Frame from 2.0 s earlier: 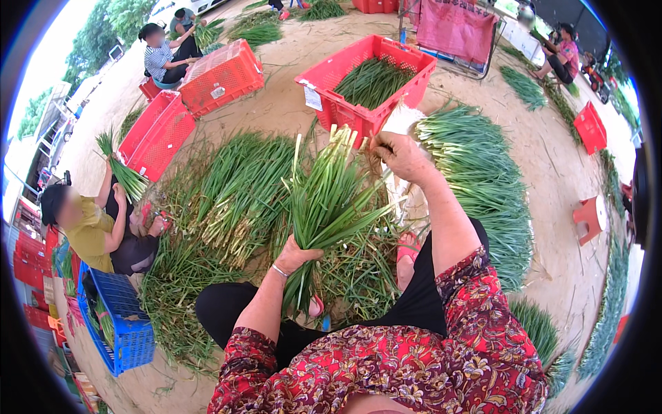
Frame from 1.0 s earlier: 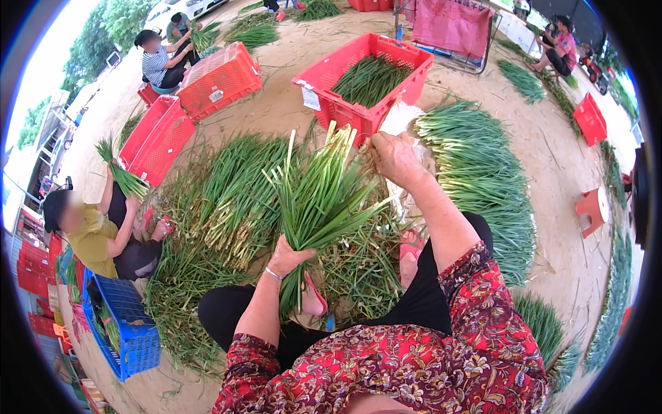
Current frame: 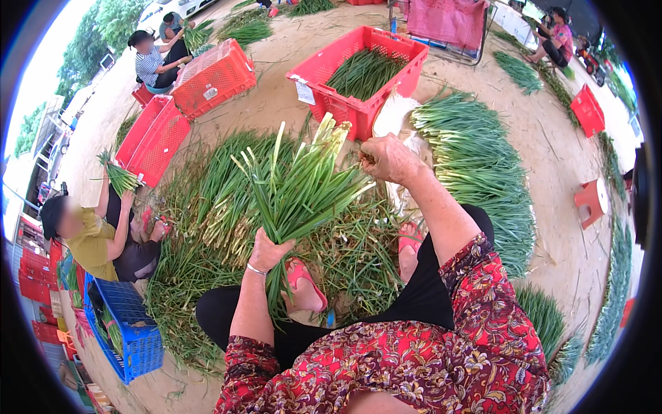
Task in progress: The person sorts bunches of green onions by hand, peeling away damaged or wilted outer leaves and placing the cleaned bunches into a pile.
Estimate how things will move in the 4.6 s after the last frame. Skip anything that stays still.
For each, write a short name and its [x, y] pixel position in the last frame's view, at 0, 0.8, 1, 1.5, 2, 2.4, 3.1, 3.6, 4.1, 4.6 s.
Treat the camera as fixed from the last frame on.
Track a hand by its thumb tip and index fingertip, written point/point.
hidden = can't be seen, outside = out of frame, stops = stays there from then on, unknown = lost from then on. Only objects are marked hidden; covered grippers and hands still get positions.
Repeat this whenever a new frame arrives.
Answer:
bunch of green onions: [295, 204] [283, 206] [272, 203] [267, 197] [280, 203] [294, 203] [286, 205] [292, 197] [278, 194] [285, 208]
left hand: [293, 240]/[293, 227] [287, 239]/[284, 224] [277, 237]/[274, 222] [279, 234]/[275, 216] [292, 242]/[289, 223] [302, 246]/[301, 228] [297, 239]/[297, 221] [313, 227]/[307, 202] [294, 219]/[295, 207] [296, 222]/[301, 220]
right hand: [369, 160]/[370, 158] [375, 145]/[379, 138] [390, 129]/[396, 126] [358, 200]/[350, 194] [369, 128]/[372, 129] [354, 129]/[357, 132] [418, 94]/[422, 120] [321, 179]/[340, 172] [327, 248]/[338, 256] [351, 197]/[355, 203]

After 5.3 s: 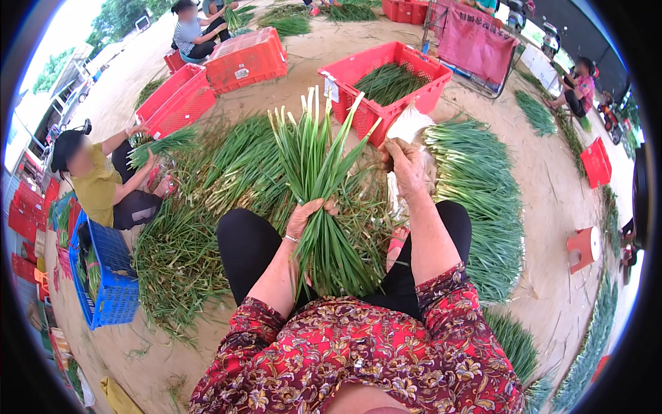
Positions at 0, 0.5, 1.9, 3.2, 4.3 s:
left hand: [320, 199]/[327, 187] [342, 207]/[336, 185] [324, 209]/[327, 190] [327, 230]/[331, 218] [324, 220]/[325, 203]
right hand: [388, 140]/[381, 150] [339, 161]/[340, 158] [326, 177]/[328, 180] [346, 170]/[342, 165] [333, 202]/[330, 201]

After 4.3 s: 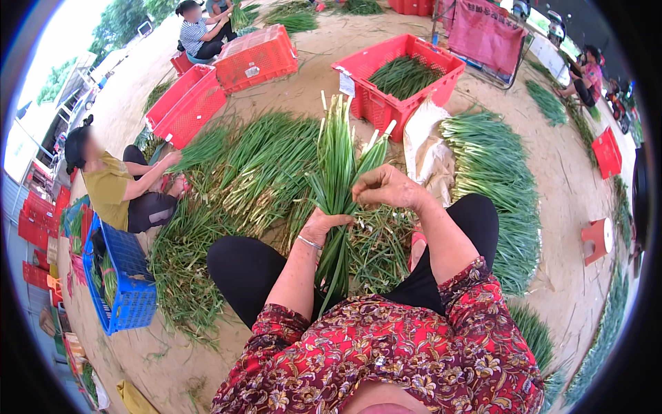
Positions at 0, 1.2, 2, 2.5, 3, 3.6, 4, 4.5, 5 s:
bunch of green onions: [336, 186] [320, 188] [326, 183] [320, 185] [326, 178] [352, 188] [352, 189] [353, 189] [333, 187]
left hand: [350, 219]/[350, 201] [329, 212]/[337, 187] [333, 220]/[344, 199] [331, 218]/[339, 199] [335, 210]/[324, 186] [348, 215]/[335, 183] [345, 215]/[339, 182] [342, 219]/[333, 183] [330, 217]/[320, 183]
right hand: [361, 200]/[358, 200] [397, 199]/[393, 204] [391, 121]/[391, 109] [414, 102]/[413, 102] [365, 158]/[366, 147] [389, 124]/[390, 128] [383, 134]/[389, 129] [433, 97]/[437, 102] [427, 118]/[424, 115]

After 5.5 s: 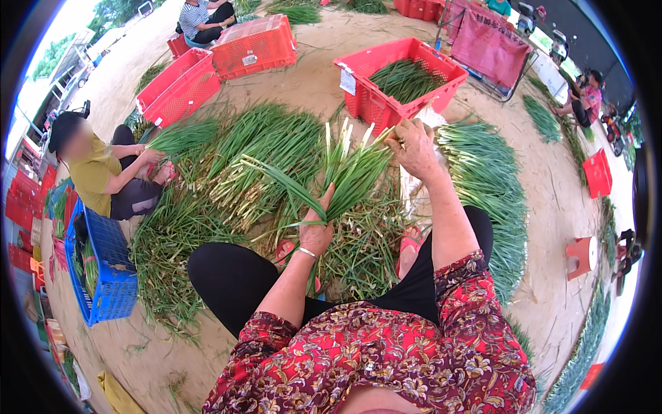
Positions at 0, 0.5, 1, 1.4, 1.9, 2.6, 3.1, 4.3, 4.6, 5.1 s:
bunch of green onions: [343, 189] [340, 190] [342, 202] [349, 204] [343, 198] [354, 205] [345, 193] [380, 176] [386, 184] [386, 185]
left hand: [329, 219]/[329, 185] [322, 218]/[327, 184] [328, 219]/[346, 193] [335, 222]/[347, 193] [324, 219]/[333, 189] [336, 222]/[356, 200] [332, 212]/[330, 179] [369, 205]/[376, 193] [334, 209]/[342, 203] [331, 235]/[327, 228]
right hand: [389, 143]/[394, 138] [441, 100]/[436, 98] [360, 169]/[376, 163] [361, 166]/[366, 170] [415, 144]/[415, 162] [361, 175]/[359, 170] [408, 165]/[407, 162] [377, 158]/[374, 160] [392, 158]/[386, 158] [386, 162]/[381, 160]

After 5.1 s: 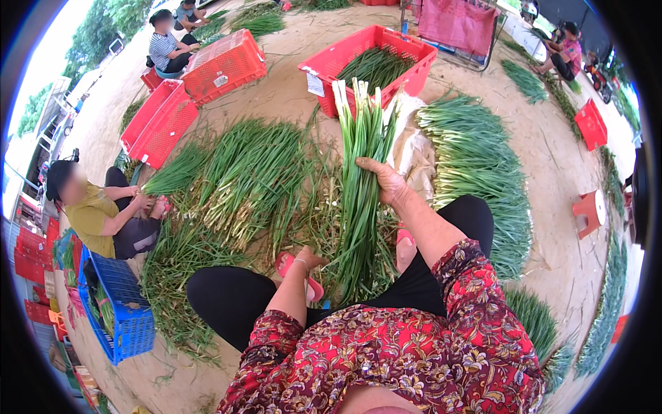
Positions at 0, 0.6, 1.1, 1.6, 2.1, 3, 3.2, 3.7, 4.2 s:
bunch of green onions: [361, 184] [324, 194] [311, 195] [311, 197] [311, 197] [266, 202] [268, 201] [288, 197] [285, 196]
left hand: [324, 240]/[320, 233] [331, 223]/[351, 208] [335, 218]/[336, 214] [329, 222]/[334, 216] [328, 220]/[329, 212] [280, 217]/[284, 219] [282, 220]/[291, 216] [306, 226]/[310, 207] [308, 225]/[303, 196]
right hand: [357, 161]/[353, 160] [321, 199]/[321, 178] [319, 175]/[335, 170] [327, 176]/[329, 175] [352, 125]/[344, 136] [366, 145]/[365, 148] [340, 174]/[346, 170] [346, 153]/[340, 150] [373, 132]/[375, 134]

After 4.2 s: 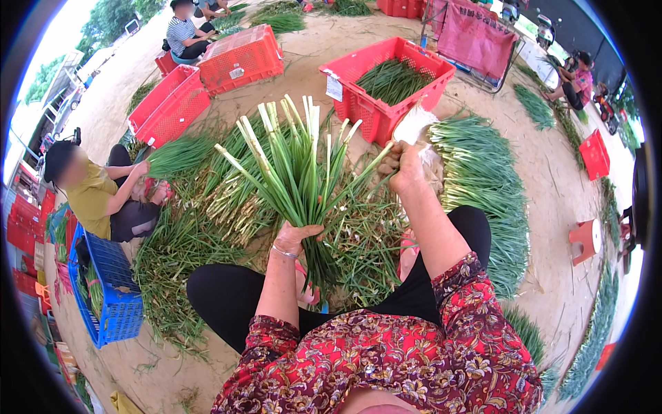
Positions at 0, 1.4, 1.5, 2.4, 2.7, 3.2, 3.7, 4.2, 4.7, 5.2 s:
bunch of green onions: [300, 197] [298, 205] [297, 205] [280, 198] [294, 200] [294, 200] [287, 198] [299, 200] [307, 201] [312, 201]
left hand: [321, 228]/[317, 198] [310, 242]/[321, 225] [309, 243]/[321, 225] [288, 226]/[295, 196] [298, 230]/[311, 201] [301, 229]/[311, 202] [295, 229]/[307, 201] [313, 229]/[323, 202] [324, 229]/[330, 205] [331, 229]/[335, 204]
right hand: [394, 143]/[396, 146] [367, 165]/[361, 158] [367, 164]/[363, 158] [371, 151]/[373, 148] [352, 139]/[349, 138] [384, 127]/[379, 128] [363, 143]/[364, 138] [361, 139]/[357, 141] [345, 148]/[347, 156] [385, 128]/[376, 135]

